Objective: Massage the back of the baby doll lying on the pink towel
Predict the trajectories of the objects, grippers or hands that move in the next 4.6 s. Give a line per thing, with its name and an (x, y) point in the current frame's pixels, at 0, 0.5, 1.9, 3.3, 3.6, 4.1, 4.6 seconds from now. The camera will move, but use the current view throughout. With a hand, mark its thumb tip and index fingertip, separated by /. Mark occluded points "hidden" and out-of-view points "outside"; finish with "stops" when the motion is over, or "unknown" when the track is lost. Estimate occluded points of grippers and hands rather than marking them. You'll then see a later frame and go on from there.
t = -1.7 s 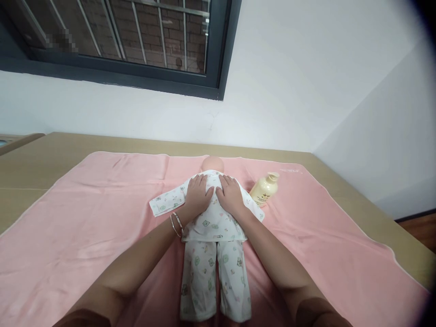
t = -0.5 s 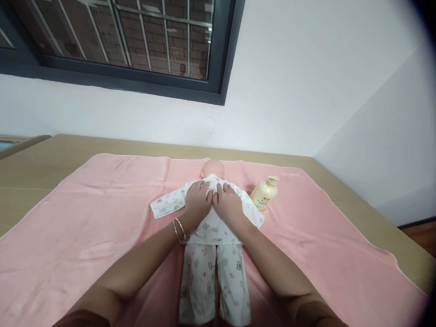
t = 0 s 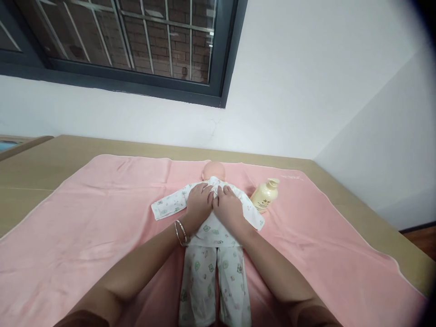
right hand: (217, 196)/(218, 185) (216, 194)/(215, 183) (217, 191)/(217, 181) (218, 199)/(219, 187) (219, 191)/(221, 181) (219, 191)/(219, 181) (220, 194)/(220, 195)

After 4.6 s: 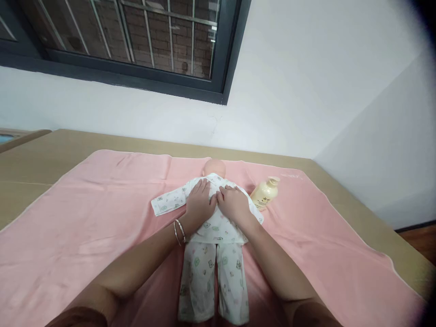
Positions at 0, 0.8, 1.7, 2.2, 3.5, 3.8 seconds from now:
left hand: (214, 195)/(211, 183) (213, 194)/(210, 182) (212, 194)/(209, 182) (205, 195)/(206, 183) (235, 178)/(246, 178) (246, 164)/(259, 169)
right hand: (220, 192)/(220, 193) (217, 190)/(220, 180) (218, 189)/(220, 181) (213, 194)/(214, 181) (277, 195)/(282, 176) (267, 191)/(273, 175)

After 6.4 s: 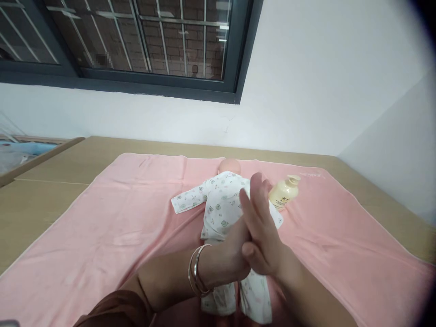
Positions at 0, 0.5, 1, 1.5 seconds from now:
right hand: (237, 245)/(247, 192) (193, 300)/(201, 230) (224, 216)/(244, 179) (216, 203)/(211, 186)

